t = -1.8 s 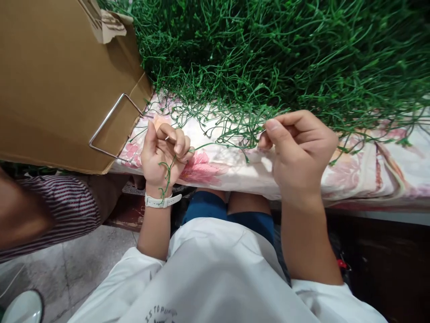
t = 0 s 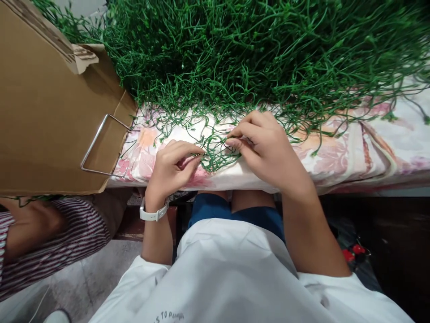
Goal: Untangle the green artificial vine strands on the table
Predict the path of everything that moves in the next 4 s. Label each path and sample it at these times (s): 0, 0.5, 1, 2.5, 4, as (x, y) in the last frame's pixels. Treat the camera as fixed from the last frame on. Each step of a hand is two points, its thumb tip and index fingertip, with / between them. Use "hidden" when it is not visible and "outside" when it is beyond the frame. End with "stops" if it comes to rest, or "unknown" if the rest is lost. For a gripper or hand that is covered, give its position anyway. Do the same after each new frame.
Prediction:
small tangle of green vine strands: (215, 151) (203, 144) (198, 153) (193, 145) (188, 142)
left hand: (199, 157)/(205, 157) (187, 155)/(185, 149) (185, 153)/(183, 145) (187, 153)/(185, 144) (185, 152)/(181, 147)
right hand: (227, 140)/(226, 144) (284, 102)/(278, 125) (245, 122)/(243, 119) (234, 131)/(240, 109) (251, 128)/(234, 131)

